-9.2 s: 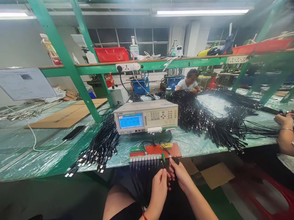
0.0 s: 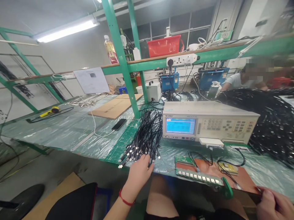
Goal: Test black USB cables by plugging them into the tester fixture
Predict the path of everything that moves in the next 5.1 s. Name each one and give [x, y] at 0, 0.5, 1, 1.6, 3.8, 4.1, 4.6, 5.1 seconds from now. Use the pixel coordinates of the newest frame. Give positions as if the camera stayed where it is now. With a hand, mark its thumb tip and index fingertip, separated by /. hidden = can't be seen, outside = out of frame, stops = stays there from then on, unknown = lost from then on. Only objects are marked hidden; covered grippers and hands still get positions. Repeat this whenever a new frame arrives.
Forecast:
bundle of black USB cables: hidden hidden hidden hidden hidden [143, 138] [144, 146] [145, 148]
left hand: [151, 163]/[149, 165] [152, 146]/[151, 148] [140, 137]/[139, 141] [144, 136]/[142, 141] [148, 130]/[144, 133] [146, 129]/[144, 134] [147, 147]/[147, 148] [148, 150]/[147, 152]
right hand: [266, 193]/[259, 188] [260, 190]/[256, 186] [261, 191]/[256, 187] [259, 192]/[256, 188] [249, 195]/[255, 187] stops

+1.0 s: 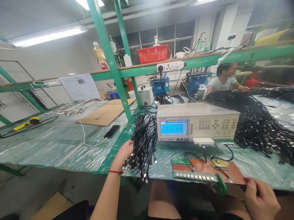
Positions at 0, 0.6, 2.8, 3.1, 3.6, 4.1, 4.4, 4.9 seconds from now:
bundle of black USB cables: hidden hidden hidden [138, 143] [140, 152] [142, 154] [139, 148] [142, 162]
left hand: [136, 143]/[134, 147] [139, 142]/[137, 147] [144, 135]/[140, 139] [142, 134]/[139, 140] [143, 152]/[143, 154] [144, 156]/[144, 158] [140, 150]/[141, 154] [146, 163]/[144, 166]
right hand: [250, 183]/[246, 180] [250, 184]/[246, 180] [242, 189]/[246, 180] [241, 189]/[246, 180] stops

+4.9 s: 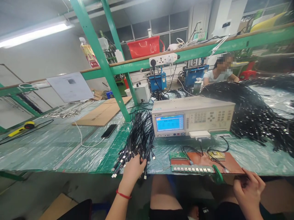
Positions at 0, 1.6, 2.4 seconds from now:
bundle of black USB cables: [140, 159] [133, 161] [141, 161]
left hand: [144, 160]/[142, 163] [134, 162]/[134, 164] [147, 165]/[144, 166]

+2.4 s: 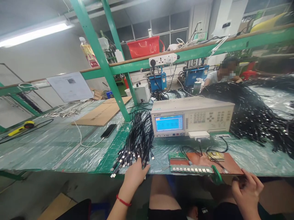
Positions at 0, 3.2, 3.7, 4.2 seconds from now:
bundle of black USB cables: [141, 161] [120, 162] [119, 161] [119, 147]
left hand: [146, 165]/[143, 166] [116, 167]/[117, 169] [119, 165]/[115, 169] [117, 153]/[112, 157]

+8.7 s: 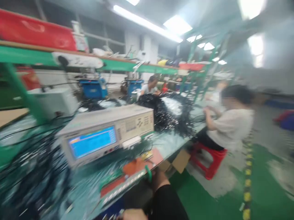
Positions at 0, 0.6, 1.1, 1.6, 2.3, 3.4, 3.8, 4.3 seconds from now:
black USB cable: hidden hidden [133, 200] outside outside outside outside hidden

